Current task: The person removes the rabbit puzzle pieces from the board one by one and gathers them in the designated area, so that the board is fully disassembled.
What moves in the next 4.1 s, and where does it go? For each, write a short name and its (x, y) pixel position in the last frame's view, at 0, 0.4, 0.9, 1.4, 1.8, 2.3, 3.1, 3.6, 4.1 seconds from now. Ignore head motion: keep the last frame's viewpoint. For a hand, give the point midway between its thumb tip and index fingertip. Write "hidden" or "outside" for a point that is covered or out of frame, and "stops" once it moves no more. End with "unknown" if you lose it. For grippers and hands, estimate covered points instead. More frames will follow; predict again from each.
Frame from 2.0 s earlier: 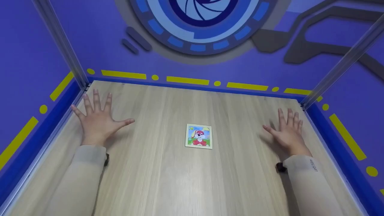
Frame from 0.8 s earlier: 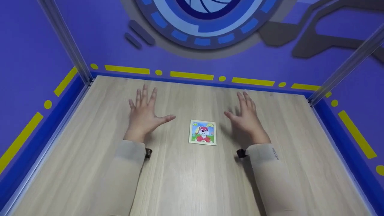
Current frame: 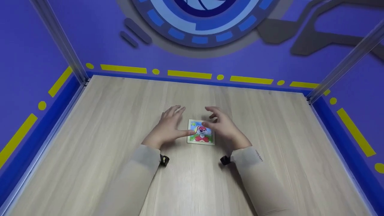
left hand: (192, 122) (197, 130) (196, 134) stops
right hand: (206, 117) (199, 126) stops

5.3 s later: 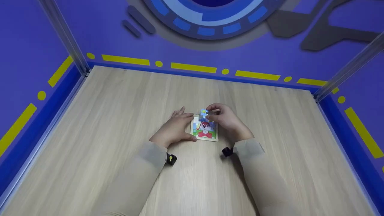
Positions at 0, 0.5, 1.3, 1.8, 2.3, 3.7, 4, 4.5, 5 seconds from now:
blue and green corner puzzle piece: (204, 113) (224, 110) (234, 112) stops
right hand: (209, 116) (228, 113) (238, 114) (237, 113) (215, 117) (204, 122) (207, 123) stops

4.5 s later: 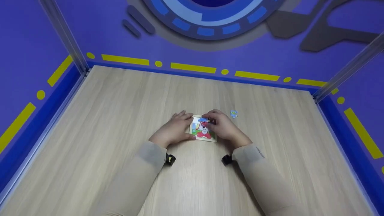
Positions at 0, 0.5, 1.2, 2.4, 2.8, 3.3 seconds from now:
blue and red puzzle piece: (203, 120) (205, 119) (225, 108) (247, 114) stops
right hand: (205, 123) (207, 120) (227, 110) (249, 116) (251, 117) (249, 112)

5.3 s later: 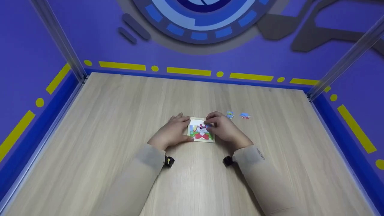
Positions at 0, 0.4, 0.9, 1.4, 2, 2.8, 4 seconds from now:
yellow and blue corner puzzle piece: (209, 123) (208, 123) (209, 123) (208, 123) (209, 123) (215, 115) (257, 112)
right hand: (207, 128) (208, 129) (208, 126) (207, 126) (208, 126) (216, 119) (258, 115)

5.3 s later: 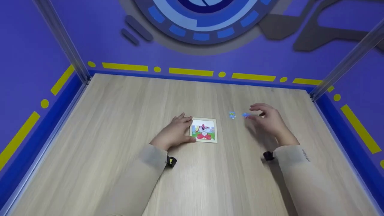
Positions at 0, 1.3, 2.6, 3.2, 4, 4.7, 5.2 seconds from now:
light blue puzzle piece with yellow ear: (196, 128) (196, 128) (195, 128) (196, 128) (196, 128) (196, 127) (204, 124)
right hand: (251, 115) (206, 120) (201, 132) (201, 132) (200, 131) (201, 129) (208, 127)

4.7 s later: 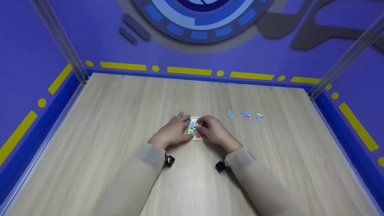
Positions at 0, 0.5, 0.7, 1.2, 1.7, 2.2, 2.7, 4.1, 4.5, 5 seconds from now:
light blue puzzle piece with yellow ear: (194, 125) (202, 123) (210, 122) (225, 120) (231, 125) (232, 126) hidden (233, 126) stops
right hand: (199, 128) (206, 125) (214, 124) (229, 123) (235, 126) (235, 128) (228, 124) (204, 130) stops

